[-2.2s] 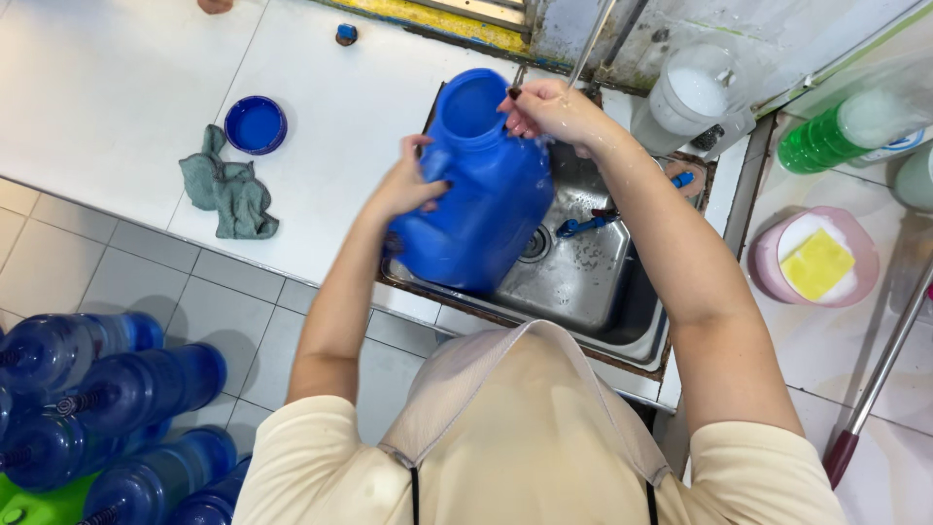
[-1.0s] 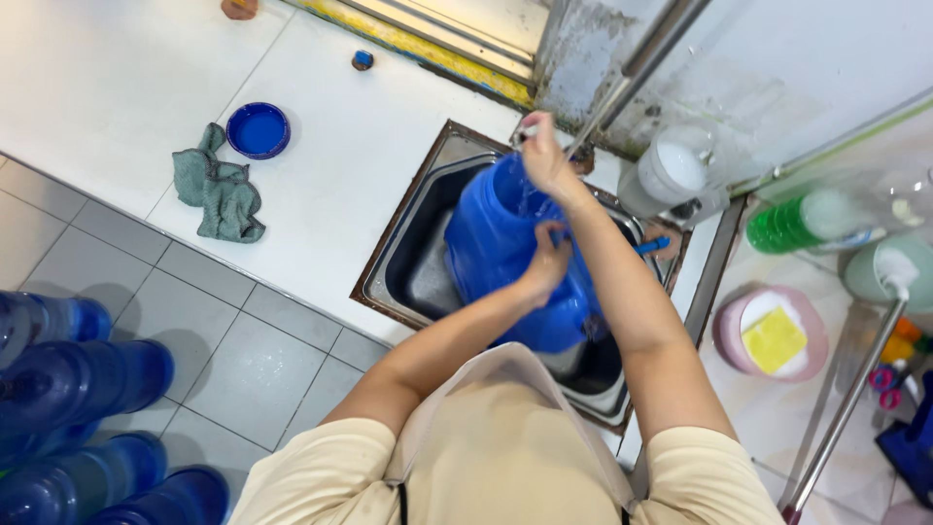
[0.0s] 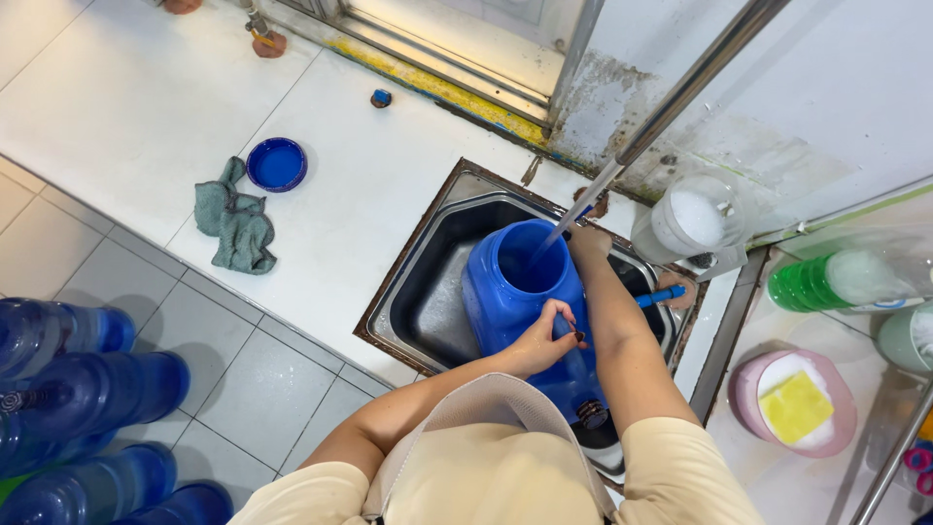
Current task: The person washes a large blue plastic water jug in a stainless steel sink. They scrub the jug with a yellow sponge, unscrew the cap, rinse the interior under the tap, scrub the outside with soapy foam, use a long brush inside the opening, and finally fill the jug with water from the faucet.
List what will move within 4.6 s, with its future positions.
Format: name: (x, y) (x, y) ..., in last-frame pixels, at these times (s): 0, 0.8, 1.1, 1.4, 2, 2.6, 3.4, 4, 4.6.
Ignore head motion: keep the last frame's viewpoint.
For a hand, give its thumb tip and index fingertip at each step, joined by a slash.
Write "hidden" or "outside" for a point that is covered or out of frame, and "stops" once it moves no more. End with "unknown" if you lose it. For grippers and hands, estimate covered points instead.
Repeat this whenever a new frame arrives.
large blue plastic jug: (528, 309) (526, 313) (529, 311) (494, 244) (391, 153) (408, 196) (425, 221) (383, 213) (352, 188)
long metal brush with maroon grip: (897, 455) (897, 455) (897, 455) (897, 455) (815, 435) (554, 296) (578, 285) (528, 306) (374, 269)
small blue tap lever: (583, 213) (582, 206) (566, 193) stops
left hand: (577, 339)/(572, 319) (569, 339)/(565, 320) (560, 330)/(557, 310) (464, 195)/(473, 170) (407, 172)/(393, 140) (437, 247)/(427, 235) (504, 294)/(490, 284) (460, 286)/(443, 278) (399, 265)/(394, 278)
right hand: (569, 236)/(562, 210) (543, 208)/(542, 185) (568, 193)/(567, 171) (813, 416)/(836, 409) (814, 523)/(816, 517) (529, 351)/(514, 324) (635, 304)/(616, 317) (653, 307)/(632, 332) (470, 323)/(465, 329)

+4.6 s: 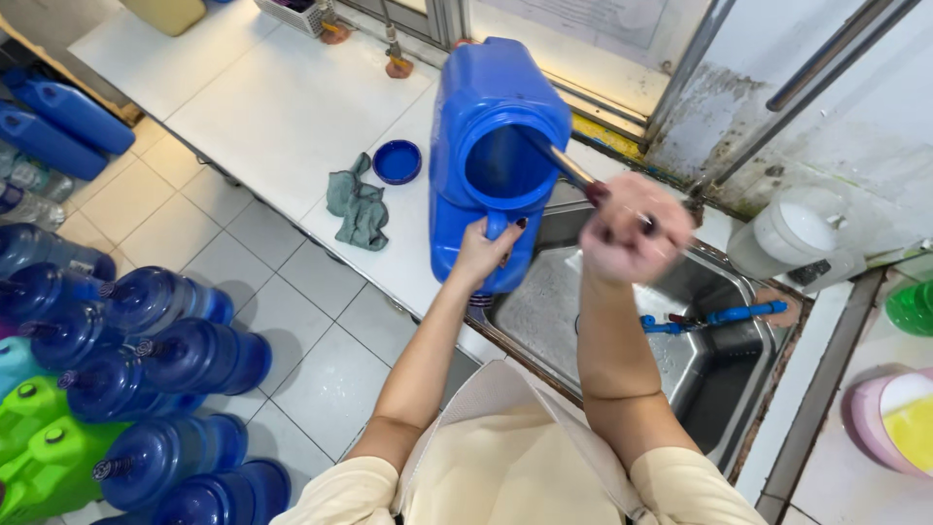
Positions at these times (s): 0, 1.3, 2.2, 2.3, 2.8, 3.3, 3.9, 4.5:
large blue plastic jug: (493, 157) (496, 159) (441, 119) (458, 102) (509, 123) (497, 127) (480, 122) (509, 123)
long metal brush with maroon grip: (566, 166) (592, 245) (501, 225) (524, 202) (537, 213) (539, 216) (546, 238) (579, 199)
left hand: (522, 229)/(515, 241) (508, 224)/(496, 218) (401, 90)/(403, 86) (462, 56)/(459, 58) (600, 108)/(580, 114) (570, 101)/(558, 113) (554, 78)/(540, 89) (590, 87)/(578, 99)
right hand: (632, 226)/(620, 240) (686, 273)/(684, 259) (553, 332)/(547, 329) (560, 290)/(546, 285) (554, 270)/(539, 262) (586, 268)/(576, 259) (606, 319)/(588, 304) (599, 243)/(605, 229)

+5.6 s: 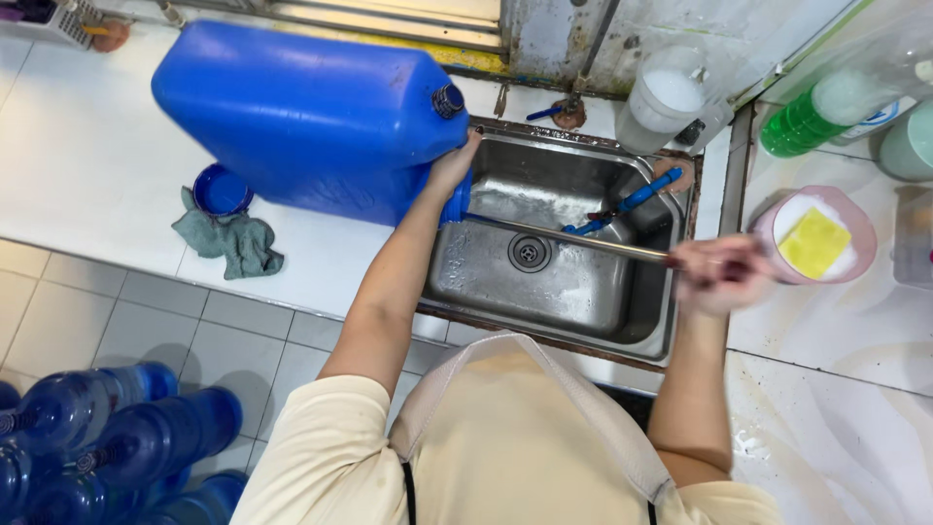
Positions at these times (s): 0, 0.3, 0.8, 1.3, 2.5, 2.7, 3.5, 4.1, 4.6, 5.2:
large blue plastic jug: (313, 124) (321, 113) (387, 114) (398, 86) (667, 218) (664, 203) (561, 174) (603, 231) (624, 245) (617, 250)
long metal brush with maroon grip: (569, 239) (562, 235) (862, 358) (901, 287) stops
left hand: (485, 126)/(485, 129) (488, 130)/(488, 134) (544, 184)/(534, 167) (524, 195)/(514, 180) (487, 191)/(493, 177) (492, 193)/(502, 190) (444, 193)/(484, 193) (498, 187)/(508, 170) (542, 184)/(550, 170) (543, 193)/(551, 179)
right hand: (744, 248)/(703, 255) (711, 247)/(681, 250) outside outside (849, 280)/(821, 236) (866, 275)/(781, 247) (645, 229)/(641, 215) (647, 323)/(642, 292) (630, 322)/(648, 307) (636, 323)/(644, 309)

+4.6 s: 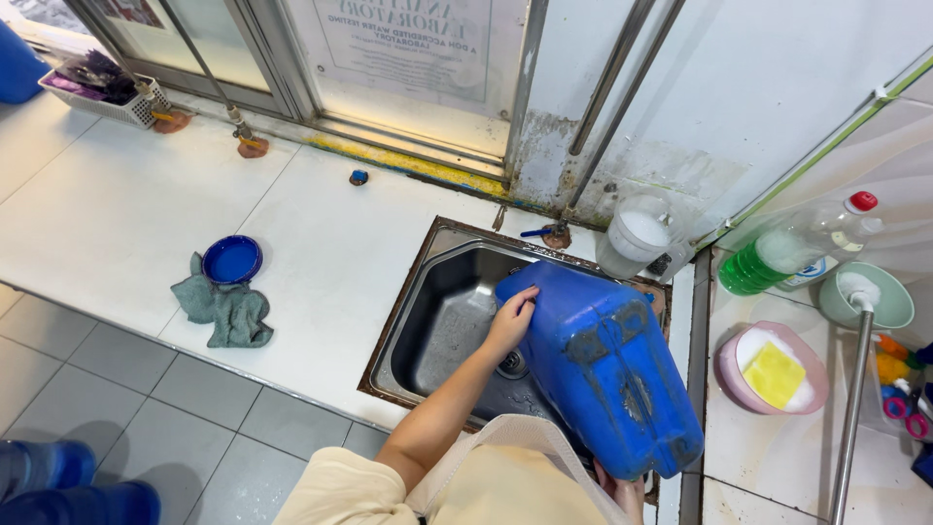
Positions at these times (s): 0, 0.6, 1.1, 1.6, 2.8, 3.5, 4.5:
large blue plastic jug: (605, 365) (598, 369) (600, 369) (607, 354) (543, 321) (634, 371) (617, 331)
left hand: (532, 298)/(540, 286) (532, 306)/(540, 295) (531, 310)/(540, 297) (530, 288)/(538, 274) (441, 308)/(450, 294) (592, 315)/(597, 293) (522, 268)/(533, 251)
right hand: (611, 446)/(628, 433) (617, 448)/(625, 435) (622, 454)/(628, 443) (616, 451)/(633, 436) (593, 405)/(603, 383) (632, 468)/(633, 448) (625, 440)/(644, 420)

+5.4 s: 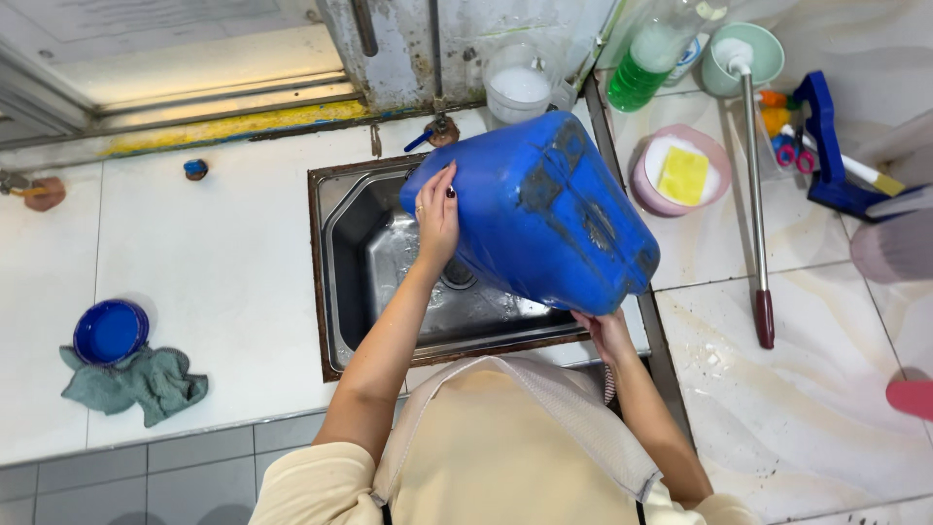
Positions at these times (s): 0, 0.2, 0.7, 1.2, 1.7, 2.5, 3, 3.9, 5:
large blue plastic jug: (536, 214) (534, 211) (589, 196) (433, 206) (246, 224) (250, 204) (290, 214) (251, 210) (252, 219)
left hand: (452, 195)/(454, 167) (452, 191)/(455, 164) (401, 216)/(385, 191) (267, 237)/(283, 226) (35, 236)/(37, 228) (387, 164)/(375, 149) (427, 166)/(429, 147) (394, 164)/(360, 128) (380, 179)/(341, 127)
right hand: (588, 301)/(582, 291) (586, 304)/(584, 290) (675, 302)/(667, 282) (561, 226)/(536, 227) (426, 163)/(418, 130) (373, 153)/(372, 160) (571, 104)/(566, 93) (447, 159)/(457, 137) (412, 149)/(406, 132)

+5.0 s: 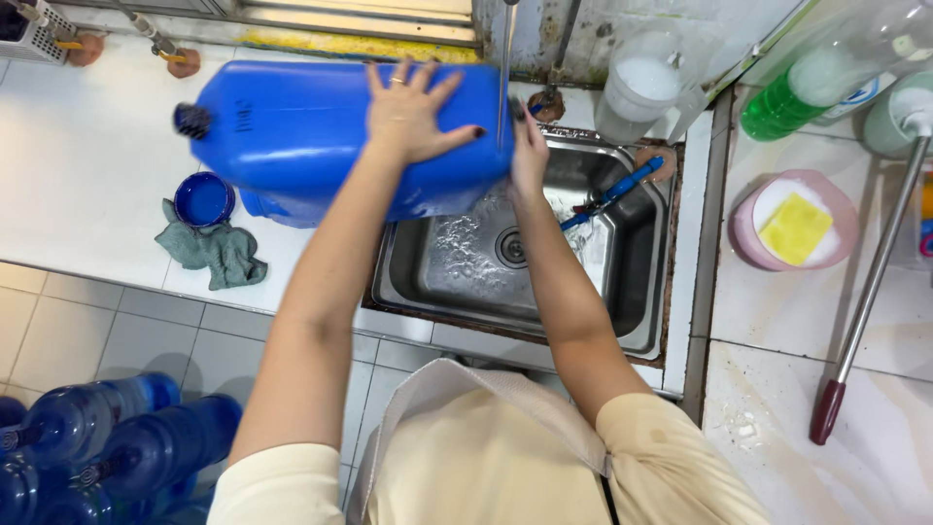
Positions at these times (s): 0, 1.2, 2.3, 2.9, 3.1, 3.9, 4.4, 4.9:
large blue plastic jug: (350, 139) (305, 132) (329, 123) (318, 127) (314, 132) (310, 133) (310, 137) (319, 135)
steel wool scrubber: (516, 111) (452, 128) (477, 171) (465, 149) (448, 113) (461, 180) (450, 109) (451, 86)
left hand: (477, 136)/(457, 73) (328, 81)/(301, 54) (361, 74)/(331, 47) (346, 100)/(327, 66) (334, 107)/(318, 72) (337, 79)/(311, 57) (342, 77)/(312, 60) (361, 76)/(328, 53)
right hand: (518, 114)/(518, 96) (452, 124)/(451, 112) (480, 176)/(481, 162) (465, 129)/(466, 115) (459, 121)/(458, 107) (457, 172)/(459, 158) (459, 110)/(456, 87) (460, 120)/(449, 102)

